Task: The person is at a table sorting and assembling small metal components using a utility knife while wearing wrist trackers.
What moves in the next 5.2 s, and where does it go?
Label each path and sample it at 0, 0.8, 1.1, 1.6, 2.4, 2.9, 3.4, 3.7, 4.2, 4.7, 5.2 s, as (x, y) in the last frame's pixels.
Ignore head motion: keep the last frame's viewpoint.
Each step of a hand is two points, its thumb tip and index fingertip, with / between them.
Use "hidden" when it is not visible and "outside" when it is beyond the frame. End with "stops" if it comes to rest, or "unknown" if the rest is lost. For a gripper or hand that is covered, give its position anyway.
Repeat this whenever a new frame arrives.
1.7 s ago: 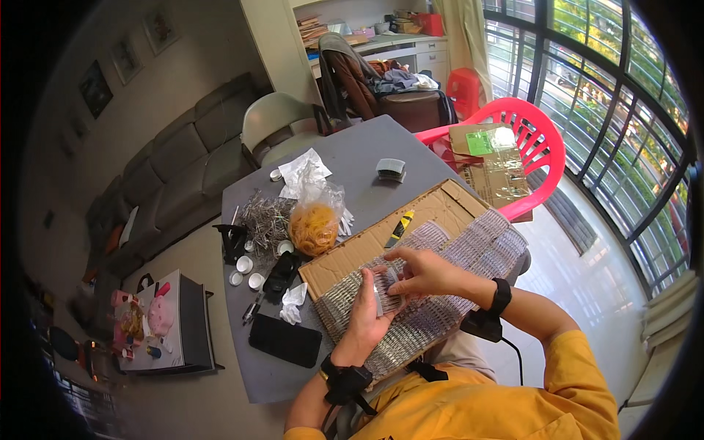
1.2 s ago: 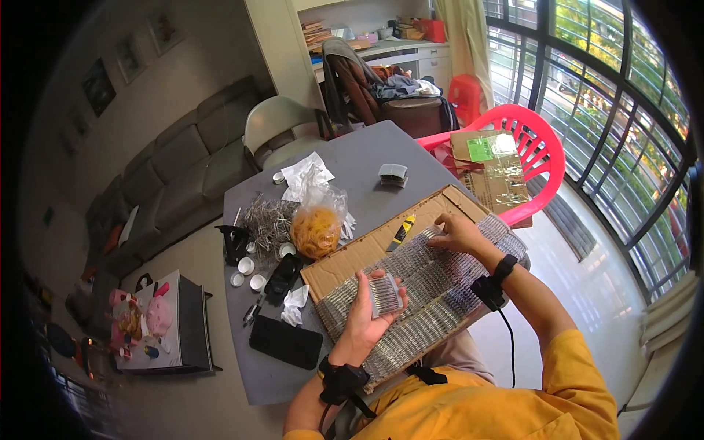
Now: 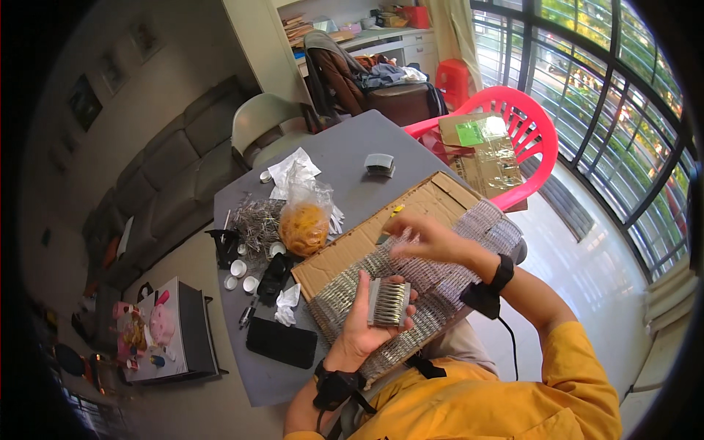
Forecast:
stack of metal pin strips: (388, 304) (377, 284) (377, 286) (376, 288) (260, 371) (274, 378) (292, 374) (350, 327) (380, 310) (283, 400) (275, 405)
left hand: (361, 272)/(402, 280) (345, 271)/(370, 265) (352, 270)/(374, 265) (351, 271)/(372, 269) (232, 365)/(247, 354) (247, 371)/(262, 364) (266, 363)/(285, 353) (323, 310)/(347, 305) (361, 287)/(385, 285) (259, 389)/(278, 382) (248, 395)/(261, 391)
right hand: (395, 255)/(390, 235) (391, 268)/(389, 245) (383, 281)/(383, 262) (424, 229)/(427, 212) (298, 353)/(285, 327) (291, 348)/(287, 312) (302, 340)/(288, 302) (432, 224)/(436, 204) (419, 219)/(423, 204) (294, 358)/(279, 330) (291, 354)/(286, 313)

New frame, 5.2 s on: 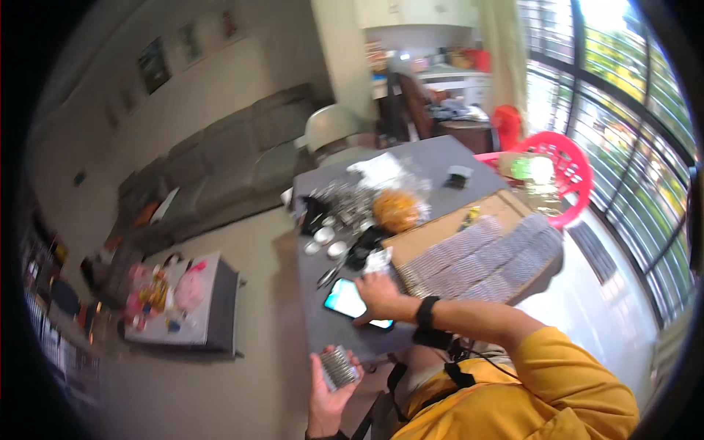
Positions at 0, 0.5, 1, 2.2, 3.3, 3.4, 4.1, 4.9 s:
stack of metal pin strips: (339, 367) (377, 322) (465, 252) (468, 269) (458, 258) (458, 259) (456, 264) (470, 265)
left hand: (310, 355)/(329, 350) (348, 302)/(373, 298) (442, 232)/(463, 234) (447, 247)/(471, 252) (449, 243)/(457, 242) (449, 244)/(457, 244) (441, 245)/(455, 247) (450, 248)/(473, 254)
right hand: (359, 324)/(363, 284) (422, 252)/(419, 234) (490, 235)/(494, 223) (483, 234)/(482, 217) (469, 256)/(461, 240) (468, 259)/(461, 239) (490, 229)/(489, 217) (472, 251)/(457, 227)

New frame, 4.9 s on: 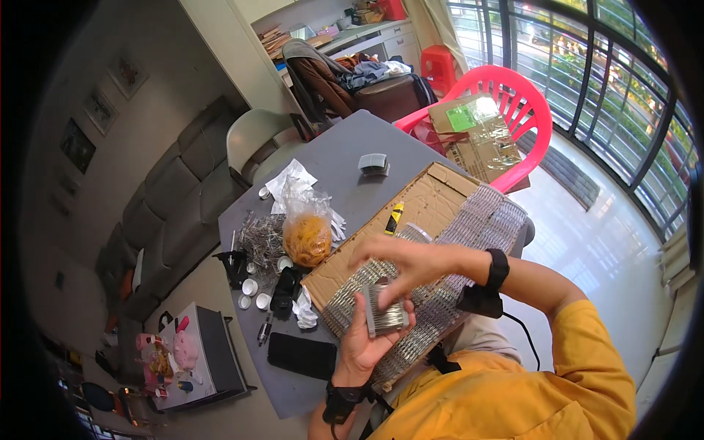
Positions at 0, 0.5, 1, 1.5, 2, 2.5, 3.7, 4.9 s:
stack of metal pin strips: (385, 310) (363, 298) (365, 296) (369, 303) (373, 311) (404, 339) (388, 324) (378, 323)
left hand: (355, 294)/(392, 285) (336, 288)/(357, 276) (343, 288)/(358, 275) (350, 295)/(364, 283) (350, 304)/(365, 293) (380, 319)/(413, 310) (367, 320)/(380, 305) (358, 318)/(375, 302)
right hand: (380, 299)/(355, 270) (412, 241)/(412, 217) (382, 270)/(374, 251) (380, 299)/(380, 267) (417, 251)/(417, 224) (400, 329)/(391, 326) (409, 298)/(403, 279) (400, 283)/(396, 263)

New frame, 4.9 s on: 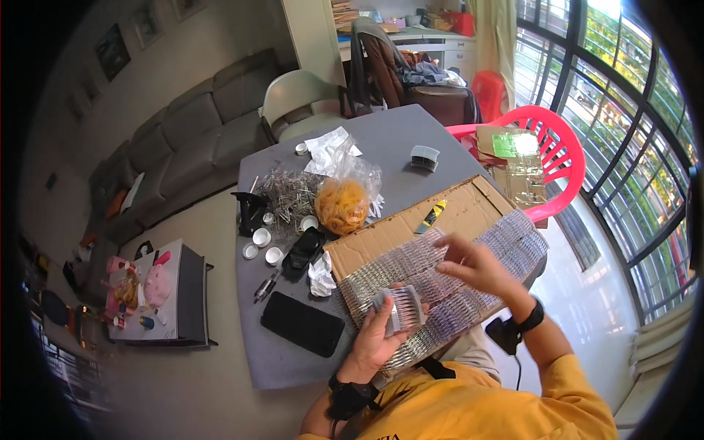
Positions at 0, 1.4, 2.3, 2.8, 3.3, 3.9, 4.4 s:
stack of metal pin strips: (401, 308) (428, 326) (404, 296) (405, 300) (407, 308) (415, 310) (395, 277)
left hand: (386, 297)/(400, 287) (399, 305)/(439, 305) (389, 287)/(410, 272) (395, 292)/(403, 278) (403, 300)/(407, 285) (430, 318)/(408, 272) (405, 292)/(389, 249)
right hand: (438, 273)/(436, 253) (430, 333)/(409, 319) (455, 227)/(451, 216) (423, 295)/(422, 279) (425, 305)/(428, 275) (433, 328)/(410, 286) (406, 307)/(401, 266)

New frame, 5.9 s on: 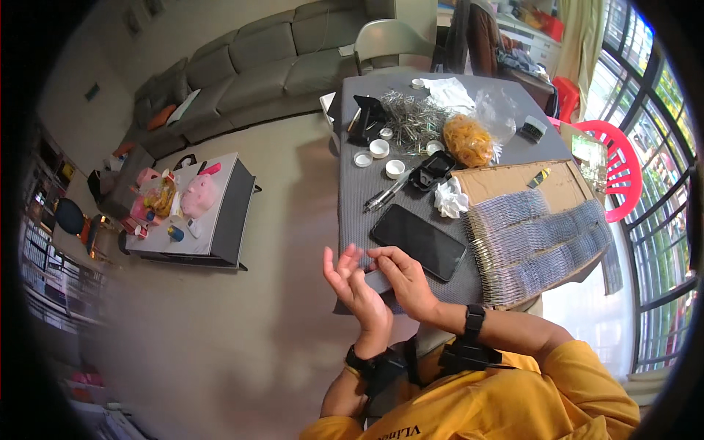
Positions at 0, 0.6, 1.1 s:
stack of metal pin strips: (377, 279) (376, 280) (530, 231)
left hand: (357, 269)/(330, 250) (382, 296)/(371, 269) (520, 247)/(528, 214)
right hand: (382, 260)/(371, 256) (378, 258)/(377, 250) (568, 239)/(552, 196)

